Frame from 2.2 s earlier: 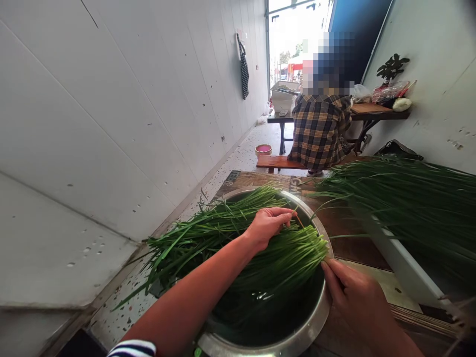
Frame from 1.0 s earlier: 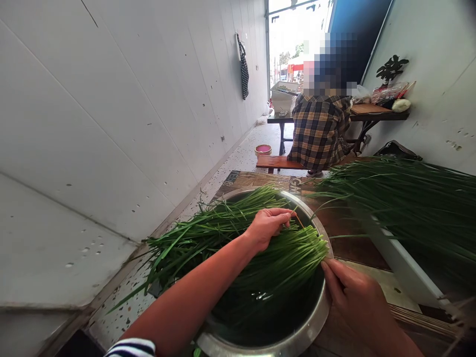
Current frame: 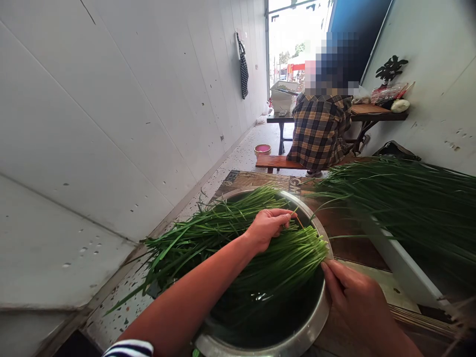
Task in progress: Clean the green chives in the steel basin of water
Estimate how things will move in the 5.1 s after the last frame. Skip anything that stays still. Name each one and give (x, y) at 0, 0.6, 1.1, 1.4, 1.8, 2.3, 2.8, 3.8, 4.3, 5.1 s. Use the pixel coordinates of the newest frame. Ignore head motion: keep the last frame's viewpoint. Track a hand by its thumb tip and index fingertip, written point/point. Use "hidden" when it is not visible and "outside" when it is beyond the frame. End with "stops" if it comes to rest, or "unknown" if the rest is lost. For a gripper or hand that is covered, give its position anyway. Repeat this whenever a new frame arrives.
left hand: (297, 215)/(298, 216) (296, 216)/(299, 216) (295, 221)/(302, 221) (277, 216)/(285, 217) (263, 201)/(264, 198) (274, 201)/(275, 203) (283, 213)/(288, 214) (289, 216)/(291, 214) stops

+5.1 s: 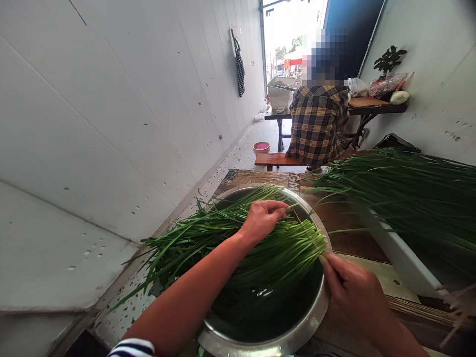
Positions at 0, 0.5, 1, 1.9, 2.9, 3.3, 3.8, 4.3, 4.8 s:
bunch of green chives: (283, 259) (283, 259) (283, 258) (283, 259) (283, 259) (283, 259) (277, 258) (293, 269) (281, 261)
left hand: (286, 209)/(291, 208) (286, 209)/(291, 209) (286, 210)/(290, 210) (289, 211)/(291, 208) (290, 212)/(293, 208) (291, 214)/(295, 212) (277, 208)/(280, 208) (272, 294)/(279, 249) (246, 197)/(251, 190)
right hand: (322, 261)/(321, 274) (322, 260)/(322, 274) (322, 260)/(321, 273) (321, 261)/(322, 276) (321, 260)/(322, 275) (322, 261)/(321, 274) (324, 259)/(318, 269) (332, 268)/(323, 264) (330, 255)/(322, 265)

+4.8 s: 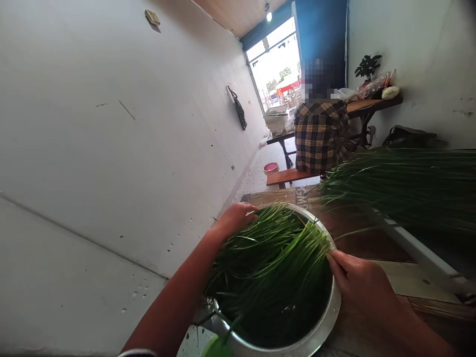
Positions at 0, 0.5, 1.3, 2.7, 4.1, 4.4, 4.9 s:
bunch of green chives: (290, 268) (290, 262) (293, 256) (286, 254) stops
left hand: (255, 216)/(259, 210) (268, 203)/(271, 202) (287, 214)/(286, 215) (280, 211)/(281, 209) stops
right hand: (329, 255)/(330, 268) (331, 254)/(332, 272) (321, 246)/(327, 258) (307, 238)/(316, 251) (309, 240)/(320, 252) (309, 239)/(317, 252) (308, 239)/(315, 251)

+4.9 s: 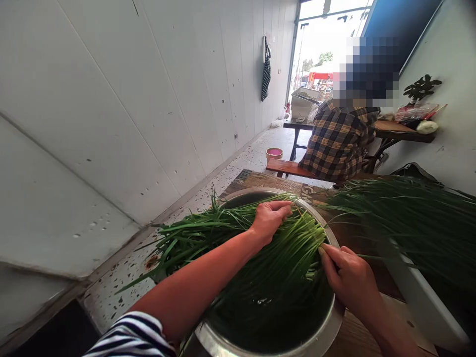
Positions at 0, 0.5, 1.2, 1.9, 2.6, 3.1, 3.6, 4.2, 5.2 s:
left hand: (292, 207)/(294, 204) (294, 207)/(294, 203) (298, 220)/(306, 219) (281, 205)/(283, 205) (290, 206)/(294, 206) (291, 206)/(295, 206) (291, 205)/(295, 205) (293, 207)/(297, 204) (274, 206)/(288, 210)
right hand: (321, 249)/(321, 263) (320, 250)/(320, 264) (322, 250)/(321, 264) (325, 249)/(326, 266) (320, 249)/(318, 262) (320, 248)/(320, 264) (320, 248)/(319, 263) (321, 249)/(322, 267) (325, 260)/(326, 275)

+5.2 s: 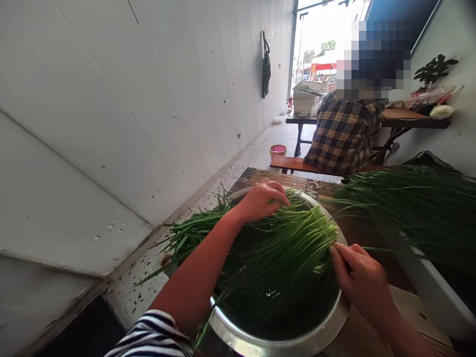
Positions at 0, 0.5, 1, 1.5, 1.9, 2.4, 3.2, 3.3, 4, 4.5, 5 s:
bunch of green chives: (294, 252) (304, 263) (310, 271) (331, 280) (292, 256) (287, 246) (290, 246) stops
left hand: (278, 202)/(293, 205) (320, 229)/(325, 233) (300, 282)/(303, 251) (271, 328)/(292, 272) (267, 202)/(270, 198) (283, 193)/(285, 192) (290, 195)/(293, 191) (290, 194)/(293, 190) stops
right hand: (331, 253)/(333, 267) (348, 276)/(344, 290) (348, 268)/(342, 281) (387, 270)/(383, 298) (341, 237)/(339, 252) (322, 222)/(322, 233) (322, 226)/(323, 240) stops

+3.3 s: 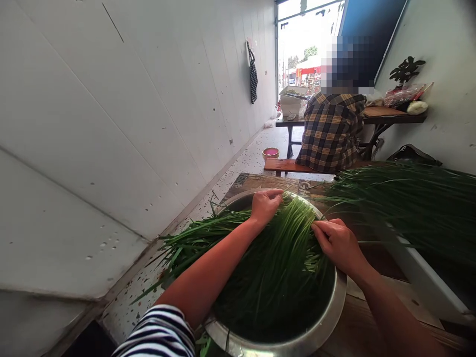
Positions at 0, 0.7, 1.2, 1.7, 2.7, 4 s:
left hand: (282, 196)/(284, 192) (285, 195)/(285, 194) (285, 195)/(286, 194) (285, 196)/(285, 195) (286, 198)/(288, 195) (274, 229)/(286, 211)

